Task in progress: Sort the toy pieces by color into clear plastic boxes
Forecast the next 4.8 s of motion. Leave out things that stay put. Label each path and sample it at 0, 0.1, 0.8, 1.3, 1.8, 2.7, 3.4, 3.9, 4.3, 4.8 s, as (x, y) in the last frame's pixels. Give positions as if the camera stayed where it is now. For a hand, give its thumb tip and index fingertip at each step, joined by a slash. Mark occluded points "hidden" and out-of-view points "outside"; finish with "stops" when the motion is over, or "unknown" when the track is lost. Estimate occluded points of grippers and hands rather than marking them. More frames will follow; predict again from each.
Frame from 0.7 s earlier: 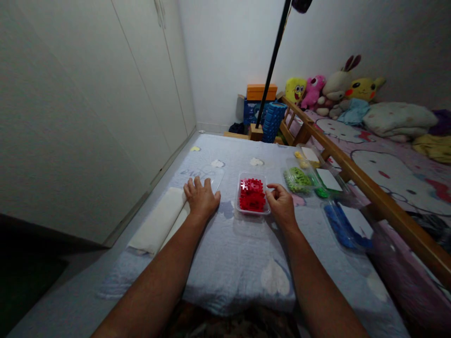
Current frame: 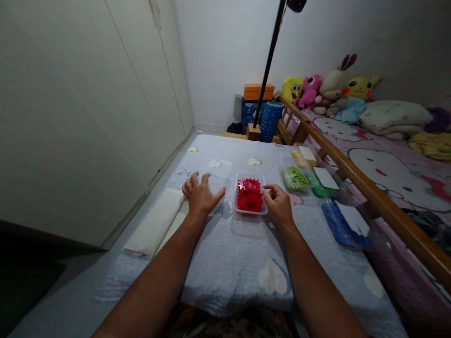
plain clear plastic lid: (216, 177) (219, 177) (255, 184) (249, 193) stops
left hand: (222, 188)/(209, 176) (226, 189)/(213, 175) (238, 203)/(244, 189) (232, 196)/(234, 189) (236, 199)/(234, 193) (241, 204)/(233, 209) (242, 206)/(234, 212) stops
right hand: (264, 191)/(262, 190) (265, 189)/(264, 189) (271, 186)/(281, 174) (267, 186)/(274, 177) (263, 187)/(268, 179) (262, 195)/(265, 184) (259, 206)/(265, 189) stops

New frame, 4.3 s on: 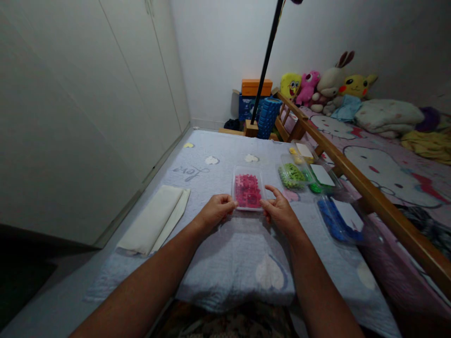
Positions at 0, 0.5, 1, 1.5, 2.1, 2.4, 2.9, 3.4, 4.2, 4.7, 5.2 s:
clear box of red toy pieces: (248, 191) (248, 191) (248, 190) (247, 184) (246, 183) (248, 176) (257, 160) (261, 152) (273, 143) (280, 145) hidden
plain clear plastic lid: (248, 188) (248, 188) (247, 188) (247, 181) (247, 179) (248, 173) (258, 156) (262, 148) (273, 139) (281, 141) hidden
left hand: (240, 203)/(230, 209) (239, 204)/(231, 210) (237, 200)/(231, 207) (231, 189)/(232, 197) (231, 200)/(233, 194) (233, 183)/(233, 177) (231, 175)/(234, 172) (232, 176)/(235, 174) stops

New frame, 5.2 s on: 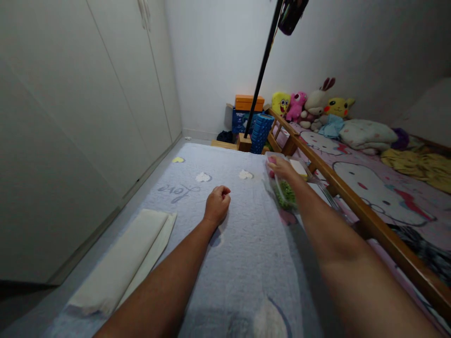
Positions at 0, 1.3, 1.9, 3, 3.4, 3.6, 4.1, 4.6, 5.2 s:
clear plastic box for blue pieces: hidden (348, 252) (345, 249) (264, 243) (264, 239) (254, 232) (243, 228) stops
clear lid with white label: hidden (352, 246) (350, 243) (266, 234) (264, 232) (255, 226) (244, 222) stops
bunch of blue toy pieces: hidden (356, 262) (328, 236) (254, 247) (261, 239) (251, 232) (241, 228) stops
left hand: (226, 197)/(230, 194) (228, 199)/(232, 196) (235, 217)/(238, 214) (234, 212)/(235, 211) (250, 234)/(245, 217) (240, 227)/(237, 211) (231, 215)/(226, 205) stops

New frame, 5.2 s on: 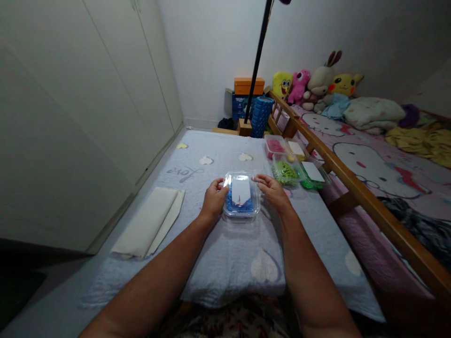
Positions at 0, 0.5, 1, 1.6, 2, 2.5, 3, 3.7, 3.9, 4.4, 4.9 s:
clear plastic box for blue pieces: (240, 198) (240, 198) (244, 198) (246, 192) (253, 187) (257, 184) (255, 184) (255, 182) (255, 182) (258, 177) (241, 185)
clear lid with white label: (241, 192) (240, 192) (238, 189) (212, 178) (210, 180) (210, 183) (210, 184) (212, 182) (213, 181) (218, 177) (229, 178)
bunch of blue toy pieces: (240, 201) (240, 202) (245, 202) (246, 194) (254, 188) (256, 183) (242, 182) stops
left hand: (230, 187)/(226, 180) (229, 189)/(225, 179) (228, 190)/(222, 180) (201, 179)/(196, 174) (201, 178)/(197, 174) (201, 180)/(198, 174) (201, 179)/(196, 174) (202, 180)/(198, 175) (203, 180)/(199, 174) (205, 181)/(200, 176) (219, 185)/(213, 180)
right hand: (256, 185)/(255, 177) (256, 184)/(252, 176) (255, 188)/(255, 176) (261, 191)/(259, 181) (263, 182)/(264, 171) (265, 184)/(262, 172) (250, 187)/(253, 172) (250, 187)/(246, 178) (252, 187)/(246, 180) (260, 181)/(261, 174) (252, 185)/(255, 179)

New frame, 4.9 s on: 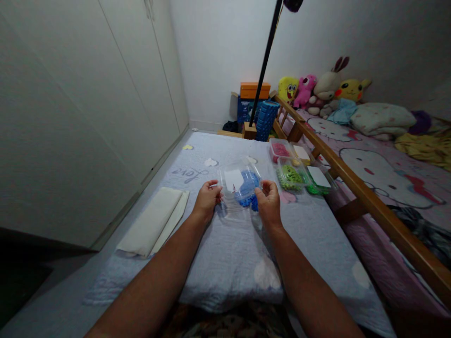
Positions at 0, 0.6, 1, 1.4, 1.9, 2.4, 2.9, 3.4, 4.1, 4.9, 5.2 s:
clear plastic box for blue pieces: (245, 188) (234, 188) (233, 189) (233, 189) (238, 183) (236, 182) (237, 193) (236, 196) (236, 195) (233, 185) (217, 163)
clear lid with white label: (234, 180) (234, 184) (232, 185) (233, 185) (239, 178) (236, 177) (238, 189) (237, 192) (237, 191) (233, 182) (217, 159)
left hand: (224, 187)/(217, 182) (220, 187)/(216, 180) (220, 185)/(217, 181) (222, 184)/(219, 188) (229, 191)/(222, 193) (224, 193)/(220, 197) (222, 201)/(217, 205) (221, 204)/(215, 208) (221, 203)/(215, 208) (221, 197)/(211, 197) (209, 173)/(202, 172)
right hand: (256, 188)/(259, 182) (243, 193)/(248, 183) (245, 191)/(248, 185) (245, 193)/(247, 185) (250, 188)/(254, 182) (247, 190)/(251, 183) (253, 177)/(257, 179) (249, 174)/(255, 179) (248, 176)/(254, 179) (250, 167)/(253, 170) (261, 175)/(261, 172)

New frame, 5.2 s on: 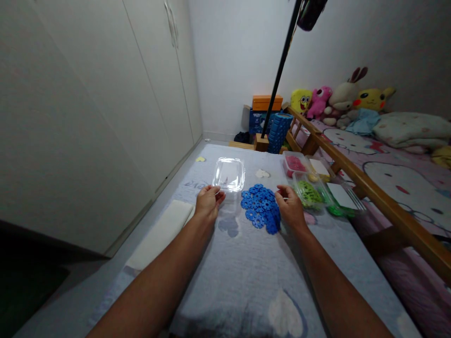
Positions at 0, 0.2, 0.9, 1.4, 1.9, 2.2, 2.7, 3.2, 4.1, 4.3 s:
clear plastic box for blue pieces: (229, 177) (226, 177) (219, 166) (216, 157) (215, 156) (215, 155) stops
clear lid with white label: (229, 174) (226, 171) (219, 161) (216, 152) (215, 151) (215, 150) stops
left hand: (221, 188)/(214, 187) (217, 179)/(211, 179) (222, 170)/(223, 171) (218, 162)/(217, 163) (215, 159)/(215, 162) (215, 158)/(216, 161) (216, 156)/(216, 159) (217, 154)/(217, 156) (229, 164)/(227, 164) (246, 179)/(244, 175)
right hand: (275, 192)/(275, 188) (274, 197)/(273, 193) (271, 199)/(271, 195) (268, 199)/(268, 196) (265, 202)/(265, 196) (265, 202)/(264, 196) (265, 202)/(265, 196) (265, 202)/(264, 196) (266, 201)/(266, 196) (274, 199)/(271, 195)

